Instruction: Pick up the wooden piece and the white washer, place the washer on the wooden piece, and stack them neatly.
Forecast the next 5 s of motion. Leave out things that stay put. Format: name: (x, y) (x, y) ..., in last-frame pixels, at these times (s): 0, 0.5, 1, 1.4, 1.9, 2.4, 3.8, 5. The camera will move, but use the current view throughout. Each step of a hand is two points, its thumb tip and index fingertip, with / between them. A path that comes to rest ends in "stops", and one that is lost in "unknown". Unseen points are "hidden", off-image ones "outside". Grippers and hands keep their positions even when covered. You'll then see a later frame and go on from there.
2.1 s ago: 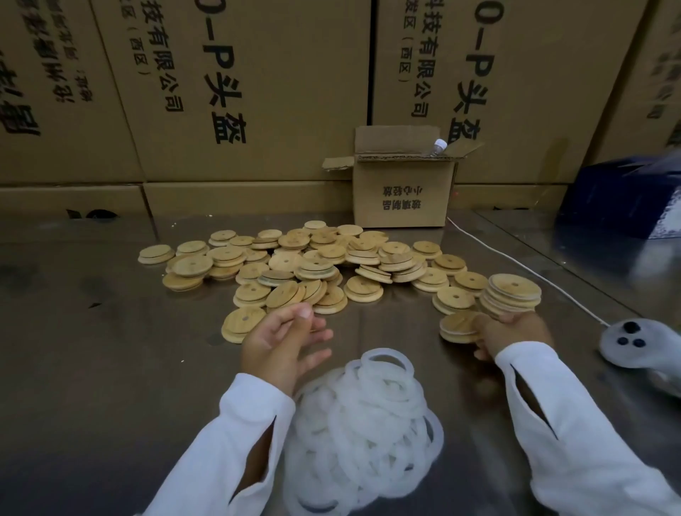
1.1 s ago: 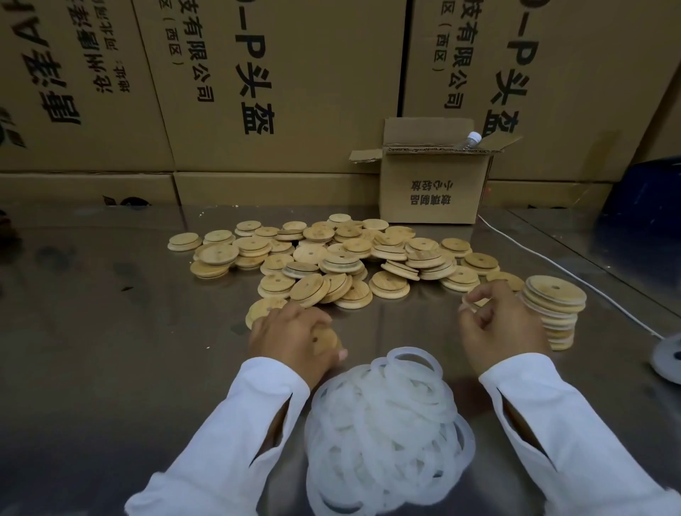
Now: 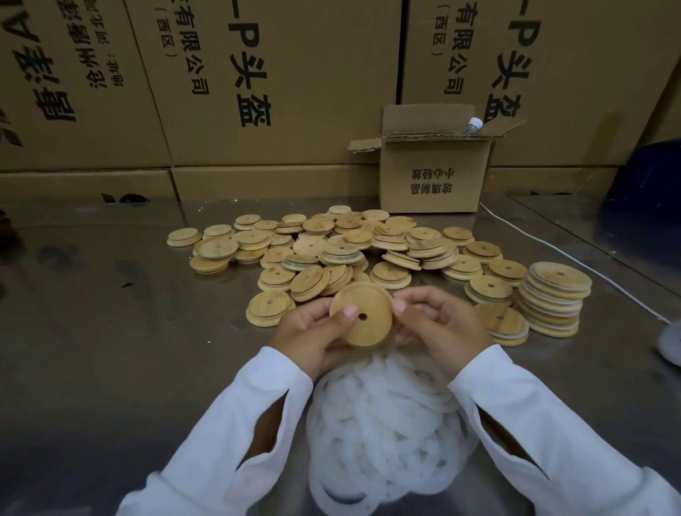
round wooden lid: (362, 315) (338, 312) (351, 312) (373, 328) (378, 329) (378, 330) (368, 328) (374, 334)
white ring washer: hidden (409, 357) (368, 358) (371, 331) (377, 328) (378, 327) (369, 324) (374, 334)
left hand: (357, 312)/(364, 306) (335, 303)/(340, 298) (349, 304)/(359, 282) (377, 310)/(385, 302) (375, 320)/(390, 306) (373, 322)/(391, 309) (360, 309)/(379, 300) (368, 317)/(373, 296)
right hand: (391, 303)/(388, 301) (420, 338)/(426, 352) (368, 336)/(373, 332) (378, 307)/(384, 310) (389, 302)/(392, 306) (392, 295)/(396, 306) (393, 302)/(393, 315) (389, 301)/(393, 311)

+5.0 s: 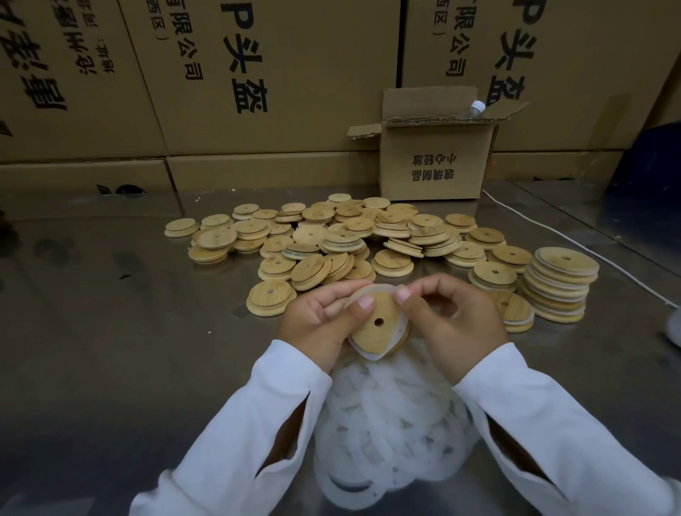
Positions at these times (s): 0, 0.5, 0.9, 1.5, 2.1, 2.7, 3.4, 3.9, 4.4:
round wooden lid: (378, 321) (365, 311) (370, 311) (377, 316) (369, 317) (361, 306) (404, 299) (510, 288) (505, 291)
white ring washer: (378, 321) (369, 314) (370, 314) (377, 316) (372, 318) (361, 306) (403, 301) (510, 291) (505, 294)
left hand: (372, 304)/(377, 283) (358, 292)/(362, 274) (361, 294)/(362, 274) (366, 297)/(361, 278) (361, 294)/(370, 290) (351, 287)/(353, 284) (357, 284)/(363, 280) (323, 279)/(323, 274) (288, 301)/(272, 274)
right hand: (393, 288)/(397, 298) (394, 284)/(397, 296) (386, 295)/(396, 294) (392, 295)/(392, 306) (396, 297)/(398, 308) (385, 296)/(388, 297) (416, 283)/(429, 271) (533, 287)/(537, 286) (499, 272)/(515, 262)

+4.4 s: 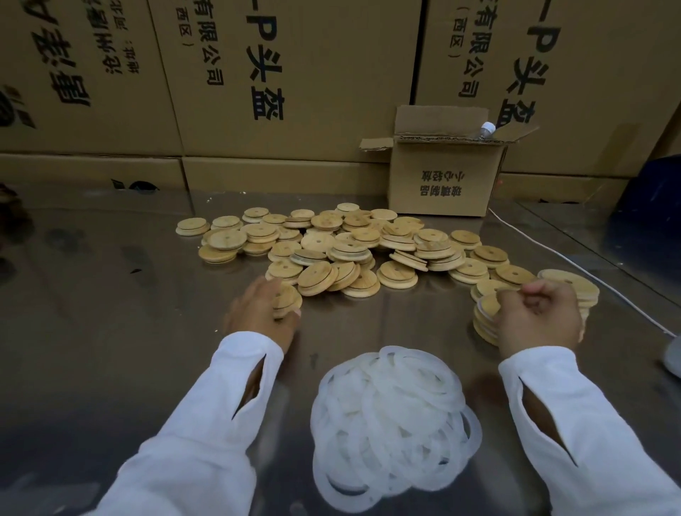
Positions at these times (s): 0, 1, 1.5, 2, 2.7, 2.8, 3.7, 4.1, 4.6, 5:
round wooden lid: (281, 300) (390, 318) (377, 324) (360, 308) (356, 302) (360, 302) (393, 319) (388, 317) (387, 312) (379, 298)
white ring washer: hidden hidden hidden hidden (413, 320) (413, 301) (390, 317) (388, 313) (387, 306) (377, 295)
left hand: (294, 305)/(279, 278) (410, 348)/(405, 280) (378, 317)/(378, 307) (352, 298)/(361, 287) (350, 292)/(359, 277) (355, 292)/(363, 281) (381, 313)/(396, 296) (374, 304)/(391, 294) (369, 298)/(388, 289) (361, 288)/(376, 278)
right hand: (502, 291)/(518, 282) (407, 299)/(416, 279) (389, 317)/(394, 294) (409, 348)/(401, 350) (429, 307)/(429, 309) (435, 296)/(433, 296) (411, 293)/(413, 297) (413, 292)/(414, 299) (413, 290)/(413, 298) (405, 292)/(412, 292)

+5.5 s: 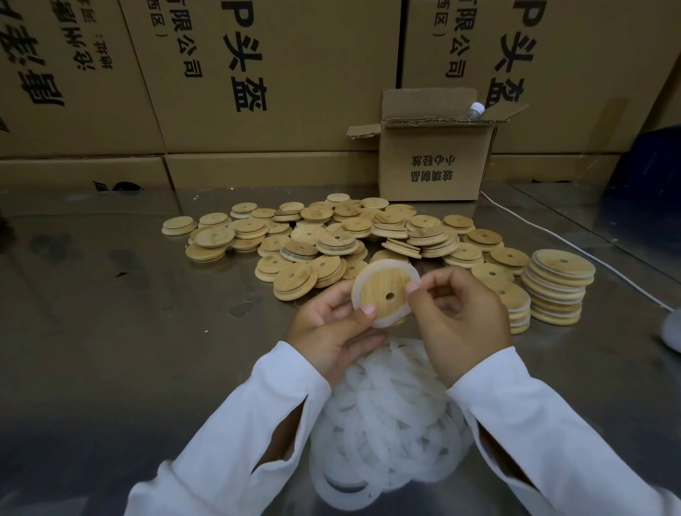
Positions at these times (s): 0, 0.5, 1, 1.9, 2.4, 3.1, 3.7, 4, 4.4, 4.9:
round wooden lid: (387, 295) (374, 319) (374, 315) (371, 324) (360, 317) (373, 323) (362, 317) (365, 316) (368, 325) (361, 321)
white ring washer: (386, 293) (375, 318) (375, 315) (373, 323) (360, 317) (374, 323) (364, 318) (365, 316) (369, 324) (363, 320)
left hand: (375, 309)/(382, 279) (379, 307)/(389, 293) (390, 304)/(389, 293) (383, 303)/(387, 289) (370, 298)/(369, 286) (375, 311)/(367, 281) (364, 303)/(352, 281) (361, 303)/(353, 278) (372, 300)/(384, 297) (365, 296)/(371, 289)
right hand: (406, 284)/(412, 289) (392, 292)/(393, 299) (396, 290)/(397, 294) (393, 295)/(396, 305) (379, 305)/(387, 307) (399, 296)/(404, 310) (392, 295)/(396, 306) (384, 302)/(390, 309) (387, 297)/(395, 304) (386, 304)/(386, 307)

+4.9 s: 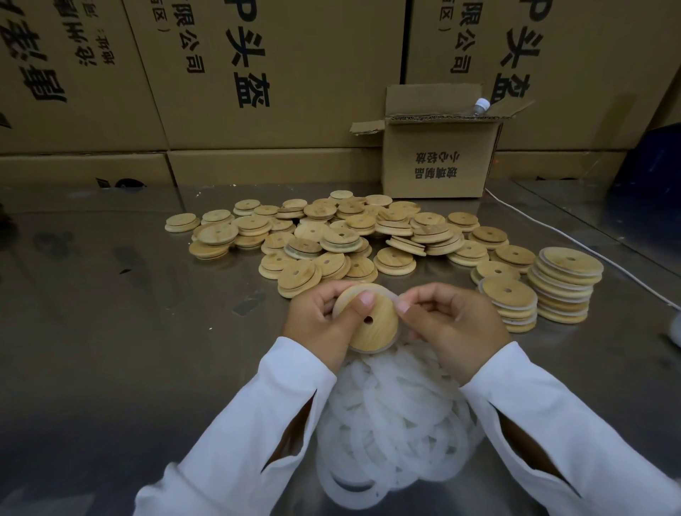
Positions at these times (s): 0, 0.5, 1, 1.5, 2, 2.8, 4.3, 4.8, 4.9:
round wooden lid: (367, 319) (369, 320) (366, 320) (370, 323) (507, 261) (518, 281) stops
white ring washer: (369, 318) (372, 319) (367, 321) (368, 324) (504, 265) hidden (515, 284) stops
round wooden lid: (299, 278) (299, 278) (299, 278) (299, 278) (299, 278) (299, 276) (379, 303) (360, 308) (362, 306)
left hand: (371, 294)/(377, 287) (372, 295)/(380, 287) (369, 293)/(378, 291) (372, 296)/(379, 292) (345, 282)/(349, 278) (305, 288)/(307, 285) (377, 291)/(377, 300) (352, 280)/(366, 282) (355, 280)/(370, 281)
right hand: (392, 302)/(392, 305) (395, 305)/(394, 305) (389, 309)/(389, 305) (382, 309)/(386, 307) (525, 250)/(526, 256) (486, 267)/(502, 260) (406, 288)/(403, 292) (417, 336)/(419, 346) (421, 336)/(425, 348)

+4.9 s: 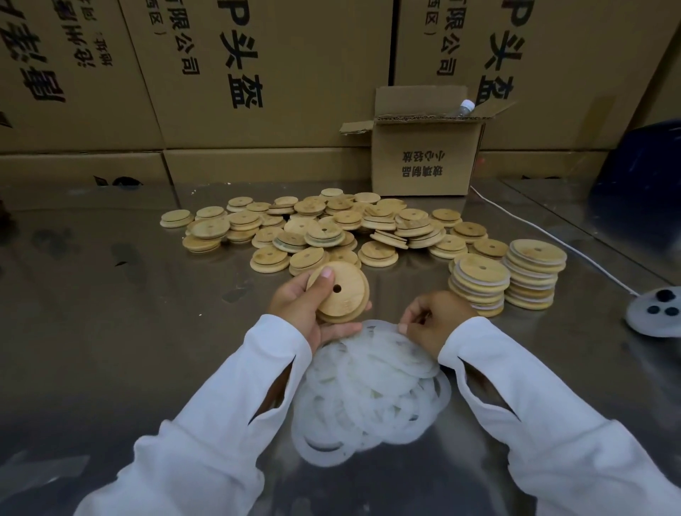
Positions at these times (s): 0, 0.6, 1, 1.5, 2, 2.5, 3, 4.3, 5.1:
round wooden lid: (338, 290) (355, 283) (378, 294) (376, 295) (376, 297) (368, 289) (363, 276) (359, 287) (352, 288)
white ring washer: (380, 335) (368, 305) (379, 289) (377, 291) (378, 293) (369, 286) (363, 275) (364, 287) (356, 290)
left hand: (333, 267)/(348, 268) (330, 249)/(365, 265) (380, 283)/(390, 276) (371, 282)/(387, 278) (371, 285)/(386, 279) (356, 274)/(372, 271) (353, 269)/(369, 260) (371, 272)/(378, 262) (364, 275)/(372, 267)
right hand: (396, 321)/(399, 330) (381, 281)/(372, 273) (397, 262)/(394, 251) (395, 268)/(396, 272) (399, 269)/(395, 281) (393, 271)/(389, 282) (375, 279)/(386, 277) (392, 262)/(388, 269) (381, 269)/(382, 276)

